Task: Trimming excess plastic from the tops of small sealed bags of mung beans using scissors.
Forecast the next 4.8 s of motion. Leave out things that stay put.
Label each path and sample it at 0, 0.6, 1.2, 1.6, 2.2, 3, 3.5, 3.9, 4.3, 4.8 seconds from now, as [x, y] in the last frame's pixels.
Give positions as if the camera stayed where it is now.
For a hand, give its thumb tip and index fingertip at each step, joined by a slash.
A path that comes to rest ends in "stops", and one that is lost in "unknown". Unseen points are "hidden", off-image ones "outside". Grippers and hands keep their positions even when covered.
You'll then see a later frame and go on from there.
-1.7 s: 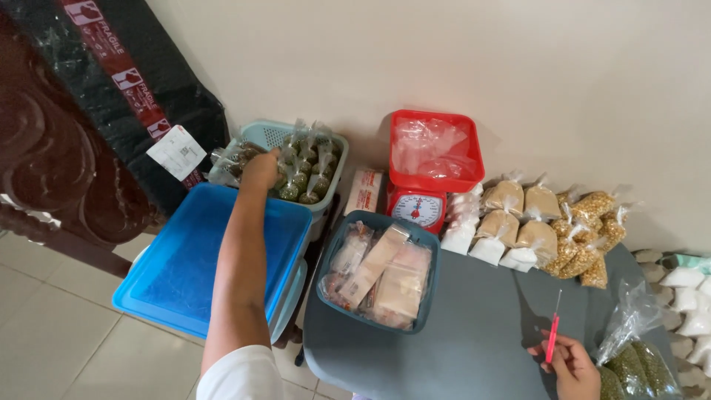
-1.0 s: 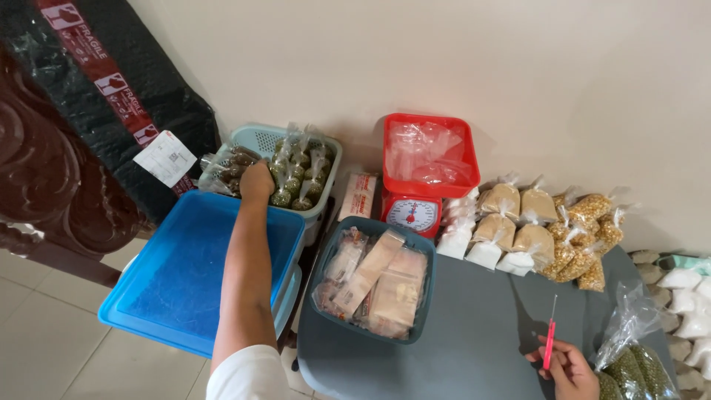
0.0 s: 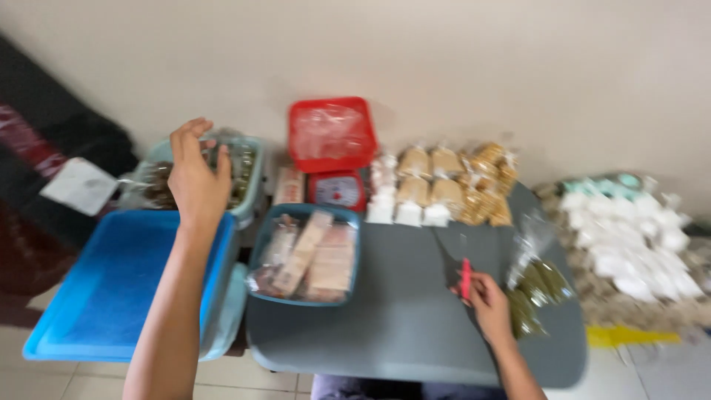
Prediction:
red-handled scissors: [465, 274] [450, 268] [451, 267] [473, 266] [454, 262] [440, 233] [449, 222] [468, 229] [489, 264] [500, 268]
small bag of mung beans: [522, 311] [522, 311] [535, 291] [437, 303] [427, 300] [436, 314] [437, 314] [439, 315] [434, 307] [434, 295]
left hand: [222, 153]/[214, 131] [517, 284]/[506, 278] [547, 293]/[536, 283] [454, 271]/[450, 270] [432, 294]/[425, 283] [446, 308]/[439, 294] [440, 301]/[441, 293] [443, 304]/[436, 276] [444, 328]/[448, 291] [445, 306]/[431, 280]
right hand: [468, 285]/[463, 277] [464, 293]/[471, 279] [469, 283]/[472, 270] [474, 279]/[468, 271] [439, 276]/[454, 270] [424, 245]/[435, 237] [433, 231]/[445, 224] [452, 233]/[469, 226] [476, 264]/[489, 261] [489, 267]/[500, 265]

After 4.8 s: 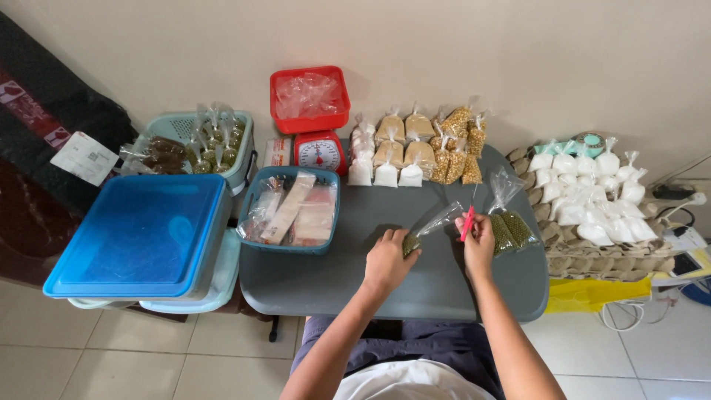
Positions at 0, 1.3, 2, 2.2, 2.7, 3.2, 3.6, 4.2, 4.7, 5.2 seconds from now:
red-handled scissors: [469, 218] [463, 218] [454, 223] [453, 227] [450, 223] [437, 215] [436, 215] [439, 218] [446, 217] [444, 224]
clear plastic offcut: hidden hidden hidden hidden hidden hidden hidden [406, 193] [339, 115] hidden
left hand: [419, 253]/[406, 232] [396, 221]/[389, 216] [403, 216]/[394, 214] [401, 219]/[410, 212] [397, 228]/[417, 206] [397, 226]/[417, 205] [395, 226]/[417, 206] [393, 223]/[413, 201] [341, 138]/[340, 130] [342, 103]/[330, 97]
right hand: [458, 216]/[469, 215] [452, 220]/[463, 215] [445, 231]/[451, 221] [456, 240]/[456, 227] [460, 235]/[458, 233] [450, 225]/[447, 227] [451, 223]/[447, 226] [453, 226]/[449, 229] [455, 231]/[458, 223] [453, 233]/[458, 229]

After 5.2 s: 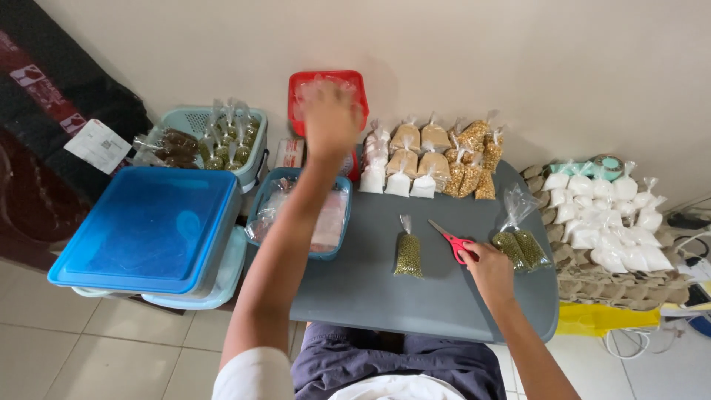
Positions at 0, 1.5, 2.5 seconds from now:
small bag of mung beans: [408, 253] [179, 124] [202, 154]
left hand: [357, 111]/[345, 105] [194, 131]/[168, 117] [204, 156]/[194, 145]

